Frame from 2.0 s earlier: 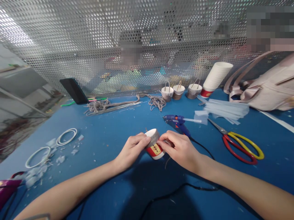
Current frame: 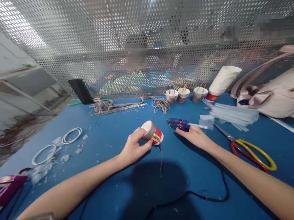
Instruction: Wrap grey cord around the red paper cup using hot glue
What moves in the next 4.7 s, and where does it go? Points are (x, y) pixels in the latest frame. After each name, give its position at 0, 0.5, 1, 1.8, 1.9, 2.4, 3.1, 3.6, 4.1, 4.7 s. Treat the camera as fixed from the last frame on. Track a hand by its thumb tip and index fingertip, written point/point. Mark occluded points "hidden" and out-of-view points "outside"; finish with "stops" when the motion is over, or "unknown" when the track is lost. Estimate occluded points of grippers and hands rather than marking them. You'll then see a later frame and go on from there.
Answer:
red paper cup wrapped with grey cord: (153, 133) (151, 133) (152, 134) (152, 134) (152, 134) (152, 135) (153, 137) stops
blue hot glue gun: (180, 125) (180, 145) (179, 149) (181, 148) (179, 153) (181, 147) (183, 142) (185, 137) (185, 137) (180, 151)
right hand: (177, 129)/(175, 127) (174, 148)/(178, 152) (173, 153)/(178, 154) (175, 154)/(179, 154) (174, 156)/(179, 156) (173, 152)/(181, 155) (175, 147)/(184, 153) (177, 143)/(183, 150) (178, 142)/(179, 150) (172, 156)/(181, 159)

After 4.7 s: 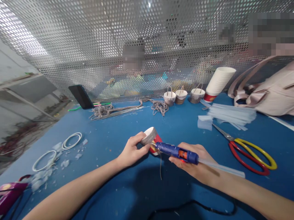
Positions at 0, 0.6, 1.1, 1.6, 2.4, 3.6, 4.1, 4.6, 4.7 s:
red paper cup wrapped with grey cord: (152, 140) (152, 138) (154, 139) (156, 142) (153, 143) (154, 146) (155, 152) stops
blue hot glue gun: (178, 152) (183, 125) stops
left hand: (149, 144)/(147, 149) (149, 140)/(148, 143) (147, 135)/(155, 137) (153, 142)/(157, 141) (150, 146)/(153, 145) (154, 150)/(155, 147) (156, 153)/(157, 149) (156, 154)/(156, 154) (156, 154)/(155, 156)
right hand: (171, 157)/(180, 161) (178, 128)/(181, 137) (182, 130)/(184, 130) (181, 148)/(185, 147) (163, 144)/(162, 143) (161, 147)/(163, 153) (166, 147)/(166, 155) (164, 151)/(167, 155) (163, 151)/(167, 155)

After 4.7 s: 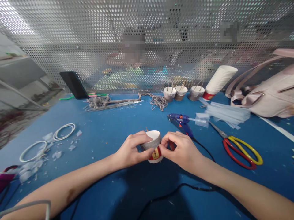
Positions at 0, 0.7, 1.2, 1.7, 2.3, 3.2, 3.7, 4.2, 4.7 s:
red paper cup wrapped with grey cord: (154, 146) (155, 136) (153, 137) (154, 140) (154, 142) (153, 141) (153, 142) (153, 146) (147, 134)
left hand: (154, 149)/(153, 150) (149, 141)/(151, 142) (147, 144)/(154, 139) (153, 144)/(156, 143) (151, 144)/(153, 146) (151, 147)/(149, 150) (151, 146)/(145, 151) (148, 139)/(145, 150) (141, 124)/(143, 136)
right hand: (161, 145)/(165, 149) (157, 142)/(157, 131) (159, 141)/(158, 140) (162, 139)/(162, 143) (161, 140)/(162, 146) (160, 142)/(162, 147) (161, 141)/(162, 146) (162, 138)/(163, 142) (161, 141)/(159, 134)

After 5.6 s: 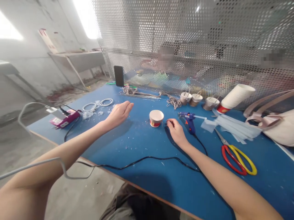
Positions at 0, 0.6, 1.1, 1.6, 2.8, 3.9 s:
red paper cup wrapped with grey cord: (156, 119) (156, 119) (156, 115) (162, 119) (161, 124) (161, 124)
left hand: (132, 105)/(128, 112) (128, 116)/(135, 113) (157, 122)/(159, 123) (159, 119)/(163, 120) (158, 122)/(160, 124) (158, 122)/(159, 125)
right hand: (168, 122)/(167, 123) (174, 128)/(170, 126) (167, 122)/(163, 115) (168, 120)/(165, 119) (167, 119)/(168, 122) (166, 120)/(168, 123)

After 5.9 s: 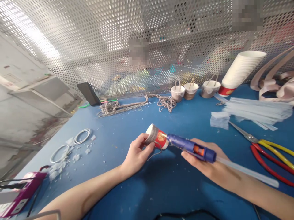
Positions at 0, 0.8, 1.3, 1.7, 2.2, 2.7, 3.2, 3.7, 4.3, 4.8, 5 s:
blue hot glue gun: (192, 147) (185, 157) (184, 159) (186, 156) (184, 163) (188, 158) (190, 153) (191, 153) (194, 148) (195, 146) (193, 153)
right hand: (184, 153)/(188, 156) (179, 163)/(183, 165) (179, 163)/(182, 165) (181, 162)/(184, 164) (181, 165)/(183, 167) (182, 161)/(186, 164) (183, 159)/(189, 164) (183, 158)/(189, 164) (187, 154)/(189, 162) (188, 151)/(187, 162) (187, 155)/(187, 165)

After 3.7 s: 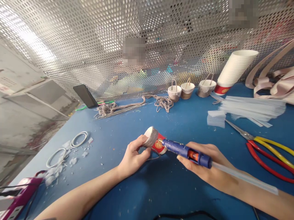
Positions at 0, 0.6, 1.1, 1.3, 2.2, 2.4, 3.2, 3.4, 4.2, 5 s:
blue hot glue gun: (187, 153) (190, 147) (190, 145) (189, 153) (181, 165) (183, 163) (191, 142) (190, 150) (191, 125) (188, 129)
left hand: (150, 148)/(154, 147) (150, 148)/(153, 148) (150, 147)/(152, 149) (149, 147)/(152, 149) (152, 149)/(155, 148) (151, 149)/(155, 147) (150, 147)/(153, 146) (151, 148)/(153, 147) (145, 141)/(148, 137) (147, 145)/(152, 145)
right hand: (180, 157)/(186, 163) (184, 153)/(186, 162) (184, 151)/(184, 161) (183, 155)/(184, 165) (178, 167)/(185, 171) (179, 166)/(186, 169) (183, 148)/(193, 163) (185, 154)/(184, 167) (186, 128)/(187, 134) (185, 157)/(185, 163)

